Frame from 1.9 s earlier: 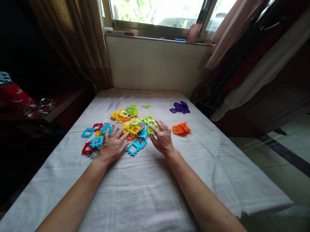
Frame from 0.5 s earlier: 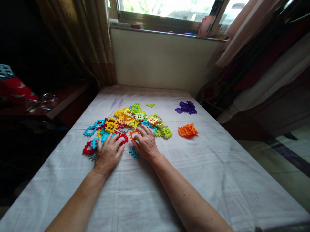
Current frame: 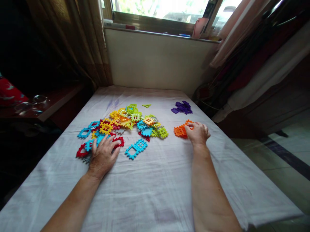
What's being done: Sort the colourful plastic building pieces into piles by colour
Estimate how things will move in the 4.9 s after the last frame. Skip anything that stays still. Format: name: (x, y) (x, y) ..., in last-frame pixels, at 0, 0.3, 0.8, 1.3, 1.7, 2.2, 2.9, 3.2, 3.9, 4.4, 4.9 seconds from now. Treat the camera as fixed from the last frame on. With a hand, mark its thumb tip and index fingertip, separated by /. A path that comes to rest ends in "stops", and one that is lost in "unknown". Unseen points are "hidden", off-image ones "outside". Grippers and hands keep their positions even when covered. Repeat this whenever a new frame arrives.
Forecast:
small orange piece: hidden hidden hidden (150, 120) (146, 119) (188, 127) hidden hidden hidden hidden hidden
pile of orange pieces: (182, 131) (182, 131) (182, 131) (182, 131) (182, 131) (182, 131) (182, 124) (184, 118) (189, 118) stops
left hand: (118, 147)/(120, 144) (118, 147)/(120, 144) (118, 147)/(120, 145) (118, 147)/(121, 145) (118, 148)/(120, 145) (118, 148)/(121, 145) (118, 148)/(120, 145) (115, 146)/(117, 143) (99, 140)/(98, 134) (86, 137)/(89, 131) (106, 151)/(102, 140)
right hand: (186, 126)/(186, 126) (186, 126)/(185, 126) (156, 126)/(152, 123) (148, 123)/(149, 119) (148, 118)/(149, 119) (185, 125)/(185, 125) (175, 126)/(182, 119) (179, 118)/(187, 114) (172, 122)/(175, 116) (143, 138)/(142, 132) (155, 135)/(153, 132)

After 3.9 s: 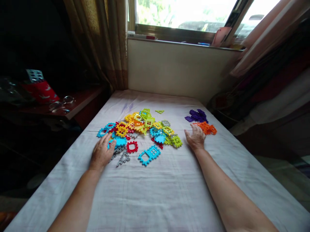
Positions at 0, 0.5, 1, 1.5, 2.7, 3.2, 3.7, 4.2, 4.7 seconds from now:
lime green square piece: hidden hidden (162, 148) (158, 153) (159, 154) (183, 139) (188, 140) (188, 140) hidden
solid lime green square piece: hidden hidden hidden hidden hidden (160, 147) (160, 147) (163, 142) (186, 140)
left hand: (115, 141)/(113, 135) (104, 137)/(106, 132) (121, 153)/(117, 141) (129, 154)/(129, 144) (119, 134)/(119, 128) (109, 134)/(110, 130) (113, 135)/(114, 131) stops
right hand: (186, 130)/(190, 124) (156, 144)/(156, 137) (170, 143)/(167, 139) (165, 148)/(163, 141) (156, 159)/(157, 148) (179, 142)/(181, 137) (167, 147)/(168, 144) (166, 147)/(166, 139) (189, 142)/(191, 138)

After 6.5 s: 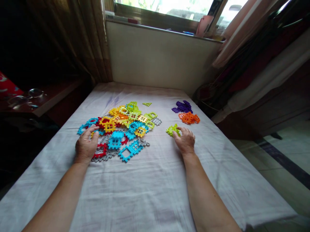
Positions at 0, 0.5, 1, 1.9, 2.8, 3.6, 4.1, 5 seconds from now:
yellow window piece: (140, 131) (139, 133) (118, 132) stops
lime green lattice piece: hidden hidden (148, 125) (166, 126) (173, 130) (173, 130) hidden hidden
grey window piece: (156, 121) (156, 121) (156, 121) (156, 121) (152, 125) (148, 129) (146, 131) (146, 131)
lime green window piece: hidden hidden hidden (132, 115) (132, 115) (133, 116) (169, 120) (174, 127)
left hand: (97, 132)/(99, 128) (97, 131)/(99, 128) (94, 132)/(97, 127) (97, 131)/(98, 128) (97, 131)/(98, 128) (96, 131)/(98, 128) (97, 131)/(98, 128) (85, 131)/(86, 127)
right hand: (175, 131)/(176, 129) (137, 139)/(139, 130) (135, 131)/(132, 129) (167, 128)/(165, 127) (152, 127)/(152, 127) (131, 120)/(132, 115) (168, 123)/(171, 120) (123, 121)/(127, 117)

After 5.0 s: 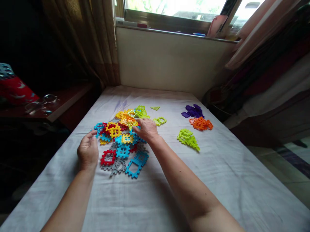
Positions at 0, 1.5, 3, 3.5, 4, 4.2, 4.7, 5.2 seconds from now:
lime green toothed piece: (141, 120) (178, 134) hidden hidden hidden hidden hidden hidden
lime green square frame piece: (160, 121) (160, 121) (160, 121) (175, 120) (187, 134) (185, 134) hidden hidden
left hand: (95, 136)/(96, 132) (98, 135)/(98, 131) (100, 135)/(100, 132) (99, 135)/(100, 131) (99, 136)/(99, 131) (100, 135)/(100, 131) (100, 136)/(101, 132) (101, 137)/(103, 134)
right hand: (133, 127)/(136, 122) (179, 128)/(179, 125) (166, 125)/(165, 120) (179, 120)/(177, 118) (195, 130)/(192, 129) (189, 126)/(186, 125) (140, 114)/(141, 109) (135, 111)/(137, 111)

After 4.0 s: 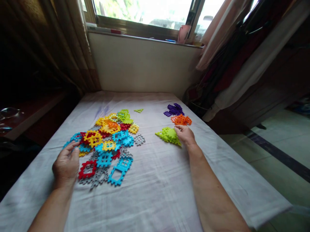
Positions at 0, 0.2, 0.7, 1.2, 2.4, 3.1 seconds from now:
small lime green open triangle: (139, 111) (139, 111) (139, 111) (139, 111) (135, 124) hidden
right hand: (176, 128)/(174, 128) (169, 125)/(168, 125) (122, 119)/(123, 114) (118, 117)/(120, 117) (134, 123)/(133, 124) (132, 141)/(135, 134)

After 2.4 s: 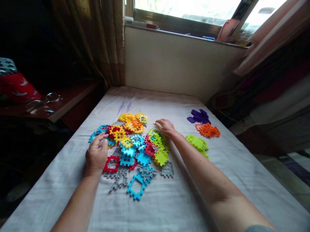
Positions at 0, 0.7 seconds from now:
right hand: (156, 123)/(154, 123) (154, 142)/(157, 135)

